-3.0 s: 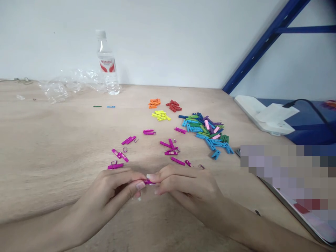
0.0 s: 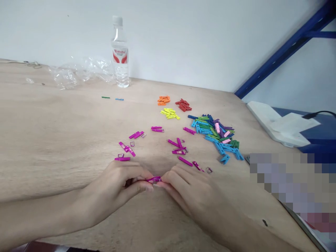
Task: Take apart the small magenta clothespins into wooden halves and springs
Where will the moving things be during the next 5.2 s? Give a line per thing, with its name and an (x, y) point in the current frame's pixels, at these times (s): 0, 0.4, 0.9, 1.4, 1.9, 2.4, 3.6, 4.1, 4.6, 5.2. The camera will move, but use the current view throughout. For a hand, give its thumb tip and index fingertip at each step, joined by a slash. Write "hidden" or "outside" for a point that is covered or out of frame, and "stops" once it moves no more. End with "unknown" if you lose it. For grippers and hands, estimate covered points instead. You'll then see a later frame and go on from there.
magenta clothespin half: (153, 180) (153, 183) (152, 186) (151, 185) (152, 184) (151, 182) (154, 187) (156, 181) (157, 176) (156, 172)
small metal spring: (156, 180) (157, 183) (156, 186) hidden hidden hidden (157, 188) hidden hidden hidden
left hand: (153, 182)/(158, 186) (155, 189)/(158, 189) (156, 190)/(159, 194) (155, 190)/(153, 194) (155, 186)/(155, 188) (156, 185)/(159, 190) (155, 191)/(157, 196) (155, 182)/(165, 187) (156, 180)/(166, 184) (158, 175)/(161, 183)
right hand: (167, 181)/(169, 193) (164, 182)/(166, 188) (164, 181)/(162, 188) (161, 179)/(162, 186) (161, 178)/(162, 184) (160, 178)/(161, 184) (160, 185)/(162, 188) (158, 180)/(162, 182) (157, 176)/(162, 180) (158, 170)/(159, 171)

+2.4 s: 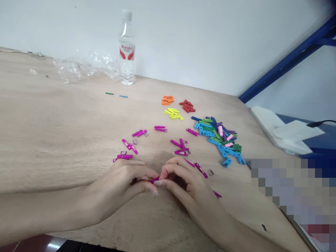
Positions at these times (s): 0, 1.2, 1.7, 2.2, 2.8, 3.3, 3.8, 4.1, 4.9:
magenta clothespin half: (154, 181) (156, 186) (159, 181) (160, 175) (160, 171) (158, 170) (159, 168) (161, 169) (161, 175)
small metal spring: hidden (159, 187) hidden hidden hidden (168, 159) (164, 165) (163, 168) (162, 175)
left hand: (158, 184)/(162, 190) (157, 190)/(159, 195) (158, 181)/(168, 187) (159, 179)/(169, 184) (162, 174)/(164, 182) (153, 172)/(159, 169) (155, 168)/(157, 175) (157, 167)/(157, 173) (157, 176)/(160, 175)
right hand: (162, 177)/(163, 183) (162, 184)/(164, 187) (161, 179)/(165, 181) (160, 175)/(166, 179) (162, 169)/(163, 170) (171, 158)/(170, 156) (168, 165)/(171, 164) (165, 172)/(163, 165) (166, 176)/(167, 175)

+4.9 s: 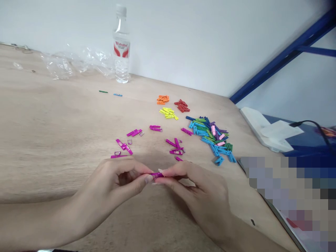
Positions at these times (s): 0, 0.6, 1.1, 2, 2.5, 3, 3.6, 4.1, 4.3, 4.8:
magenta clothespin half: (156, 175) (156, 169) (156, 171) (155, 174) (155, 176) (154, 181) (154, 184) (154, 185) (159, 178) (156, 179)
left hand: (152, 176)/(155, 175) (149, 171)/(152, 173) (152, 173)/(157, 174) (148, 171)/(155, 177) (148, 175)/(155, 183) (149, 181)/(156, 187) (154, 185)/(157, 189) (154, 185)/(155, 191) (152, 180)/(152, 187) (151, 178)/(149, 186)
right hand: (161, 176)/(162, 175) (157, 174)/(163, 162) (162, 174)/(162, 181) (160, 177)/(167, 176) (160, 175)/(163, 177) (161, 180)/(162, 184) (155, 186)/(159, 188) (153, 188)/(160, 189) (155, 185)/(159, 177) (158, 185)/(160, 180)

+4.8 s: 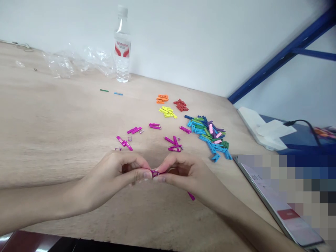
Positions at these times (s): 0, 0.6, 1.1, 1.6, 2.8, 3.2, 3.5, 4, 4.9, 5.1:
magenta clothespin half: (155, 173) (160, 160) (157, 166) (159, 163) (156, 167) (151, 167) (151, 169) (155, 167) stops
magenta clothespin half: (153, 174) (153, 174) (149, 166) (145, 162) (148, 167) (146, 167) (146, 169) (152, 168) (154, 168) (154, 165)
small metal spring: (155, 173) (158, 160) (154, 166) (156, 162) (153, 166) (150, 167) (150, 168) (154, 165) stops
left hand: (150, 171)/(148, 179) (149, 175)/(147, 167) (140, 163)/(146, 163) (142, 163)/(145, 165) (141, 165)/(146, 170) (140, 168)/(137, 175) (139, 165)/(139, 172) (146, 167)/(149, 172) (145, 166)/(151, 173) (146, 164)/(151, 168)
right hand: (156, 178)/(159, 173) (163, 161)/(160, 160) (159, 168)/(156, 168) (160, 165)/(157, 164) (155, 171)/(152, 166) (151, 171)/(153, 169) (152, 172)/(154, 169) (157, 169)/(160, 166) (157, 168)/(159, 167) (156, 169)/(157, 165)

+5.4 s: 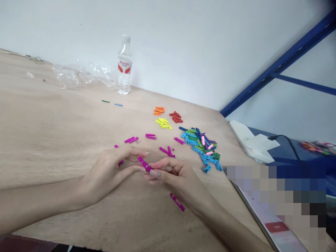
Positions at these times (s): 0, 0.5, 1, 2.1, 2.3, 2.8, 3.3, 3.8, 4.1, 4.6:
magenta clothespin half: (149, 169) (146, 170) (148, 174) (150, 177) (148, 179) (148, 183) (148, 180) (148, 183) (151, 175) (147, 180)
magenta clothespin half: (143, 163) (145, 166) (147, 171) (148, 176) (147, 179) (146, 183) (146, 179) (146, 183) (149, 175) (146, 178)
small metal spring: (147, 167) (146, 171) (147, 174) (149, 177) (148, 179) (147, 183) (147, 180) (147, 183) (150, 176) (147, 180)
left hand: (141, 166)/(147, 153) (145, 181)/(149, 152) (150, 185)/(162, 158) (147, 192)/(158, 168) (150, 197)/(158, 173) (141, 195)/(158, 168) (149, 193)/(154, 172) (149, 194)/(154, 177) (151, 186)/(157, 173) (144, 180)/(142, 178)
right hand: (152, 170)/(150, 167) (146, 176)/(149, 171) (148, 177)/(162, 175) (149, 181)/(169, 178) (148, 186)/(166, 179) (149, 186)/(172, 182) (148, 183)/(163, 177) (147, 182)/(167, 179) (152, 179)/(168, 175) (149, 185)/(149, 186)

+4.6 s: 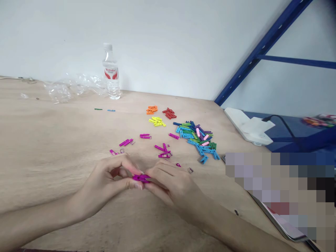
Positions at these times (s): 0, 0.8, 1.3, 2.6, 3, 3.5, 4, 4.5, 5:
magenta clothespin half: (142, 179) (142, 179) (141, 181) (93, 190) (90, 190) stops
magenta clothespin half: (141, 177) (142, 176) (141, 179) (92, 187) stops
small metal spring: (141, 178) (142, 178) (141, 180) (93, 189) (89, 188) stops
magenta clothespin half: hidden hidden hidden (170, 206) (151, 183) (141, 162) (157, 167) (195, 204) (204, 209)
left hand: (138, 179)/(136, 177) (140, 182)/(137, 175) (137, 182)/(134, 183) (90, 186)/(96, 178) (115, 151)/(118, 151) (108, 162)/(106, 160) (112, 164)/(111, 161) (112, 158)/(108, 160) (109, 155)/(105, 158)
right hand: (144, 183)/(145, 184) (148, 180)/(147, 185) (146, 182)/(148, 185) (177, 206)/(170, 200) (158, 181)/(155, 181) (146, 161)/(144, 162) (161, 160)/(161, 166) (195, 190)/(206, 202) (192, 200)/(187, 184)

